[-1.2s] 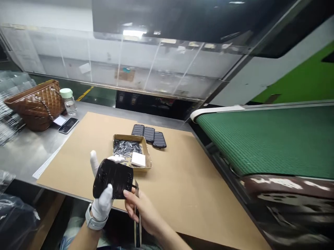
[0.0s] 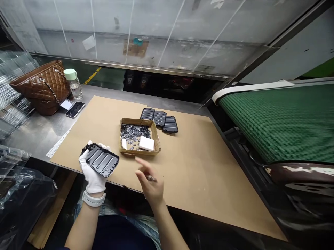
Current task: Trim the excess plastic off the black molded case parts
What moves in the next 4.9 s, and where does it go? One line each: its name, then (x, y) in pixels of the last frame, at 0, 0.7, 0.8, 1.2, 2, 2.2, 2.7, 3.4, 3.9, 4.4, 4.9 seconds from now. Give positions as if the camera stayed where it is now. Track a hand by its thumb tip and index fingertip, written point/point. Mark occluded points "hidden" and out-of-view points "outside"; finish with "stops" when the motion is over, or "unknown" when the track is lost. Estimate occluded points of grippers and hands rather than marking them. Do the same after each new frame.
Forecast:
black ribbed plastic case part: (101, 160) (112, 173) (113, 177) (113, 180) (113, 177) (113, 177) (113, 171) (125, 173) (112, 159) (113, 161) (107, 166)
silver utility knife: (151, 178) (129, 175) (124, 174) (126, 176) (127, 176) (128, 177) (127, 182) (143, 179) (144, 167) stops
white square block: (147, 143) (147, 143) (147, 143) (147, 143) (147, 143) (147, 143) (147, 143) (147, 143) (145, 143) (119, 150) (115, 156)
left hand: (88, 150)/(93, 143) (97, 159)/(102, 146) (97, 162)/(103, 149) (98, 165)/(104, 152) (101, 165)/(106, 151) (102, 165)/(107, 151) (96, 157)/(106, 145) (127, 176)/(127, 177) (114, 162)/(115, 161) (112, 162)/(116, 158) (109, 164)/(113, 165)
right hand: (131, 172)/(128, 162) (122, 172)/(117, 163) (118, 171)/(113, 160) (117, 171)/(110, 162) (117, 174)/(111, 156) (115, 174)/(110, 156) (113, 179)/(113, 163) (135, 171)/(128, 169) (139, 148)/(139, 142) (118, 152)/(117, 145) (110, 159)/(109, 149)

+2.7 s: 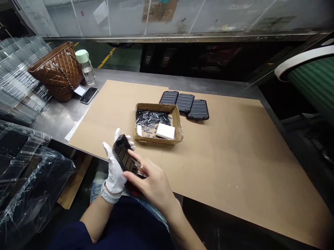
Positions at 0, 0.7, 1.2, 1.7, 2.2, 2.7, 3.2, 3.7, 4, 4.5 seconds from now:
black ribbed plastic case part: (127, 158) (140, 160) (126, 146) (125, 147) (120, 153) (116, 150) (124, 147) (123, 151) (123, 150) (126, 151)
silver utility knife: (142, 171) (161, 169) (163, 156) stops
white square block: (165, 131) (165, 131) (164, 131) (133, 137) (129, 143) (151, 124) (157, 126) stops
left hand: (109, 142)/(120, 132) (143, 164)/(142, 165) (128, 149)/(129, 148) (126, 150)/(130, 145) (123, 151)/(127, 152) (115, 143)/(119, 140) (124, 148)/(123, 140) (128, 155)/(127, 144) (120, 148)/(124, 142) (116, 153)/(108, 136)
right hand: (127, 166)/(127, 150) (151, 160)/(143, 157) (157, 136)/(156, 130) (133, 139)/(131, 132) (124, 146)/(123, 135) (145, 126)/(148, 119) (121, 154)/(127, 130) (125, 159)/(122, 138) (124, 154)/(123, 141) (131, 161)/(123, 153)

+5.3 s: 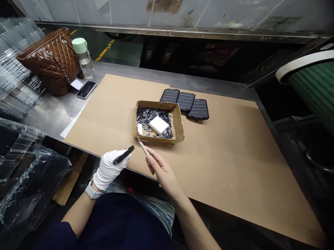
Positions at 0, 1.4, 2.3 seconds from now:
silver utility knife: (147, 153) (129, 166) (139, 153)
left hand: (128, 156)/(130, 153) (131, 159)/(134, 154) (126, 157)/(126, 158)
right hand: (147, 154)/(140, 148) (131, 170)/(123, 156) (138, 155)/(132, 144)

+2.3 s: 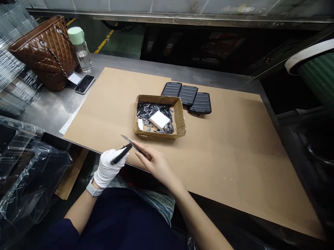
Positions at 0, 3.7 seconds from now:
black ribbed plastic case part: (122, 154) (80, 161)
silver utility knife: (140, 149) (137, 142)
left hand: (127, 153)/(126, 154) (71, 154)/(83, 143)
right hand: (139, 151)/(133, 140) (120, 204)/(121, 200)

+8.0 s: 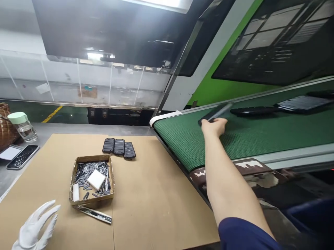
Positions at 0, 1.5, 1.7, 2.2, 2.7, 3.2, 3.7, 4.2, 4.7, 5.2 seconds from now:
black ribbed plastic case part: hidden (33, 241) (10, 236) (21, 245) outside outside outside outside outside outside
silver utility knife: (95, 214) (95, 214) (95, 214) (92, 213) (62, 244) (56, 249) (56, 249) (66, 243) (66, 231) (67, 230)
left hand: (52, 221)/(57, 208) (26, 234)/(41, 216) (8, 228)/(24, 210) outside/(26, 211) outside/(33, 227) outside/(37, 233) outside/(39, 233) outside/(47, 225) unknown

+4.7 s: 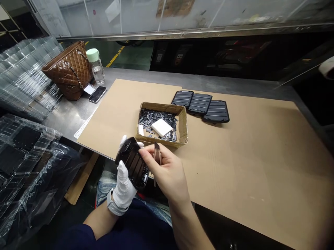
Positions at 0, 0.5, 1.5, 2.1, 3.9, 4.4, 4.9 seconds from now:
black ribbed plastic case part: (133, 162) (132, 162) (132, 166) (117, 156) (122, 155) (126, 147) hidden
silver utility knife: (157, 158) (157, 158) hidden (163, 158) (171, 163) (162, 158) (155, 160)
right hand: (140, 148)/(141, 157) (141, 151)/(141, 159) (135, 160)/(127, 144) (156, 148)/(152, 141) unknown

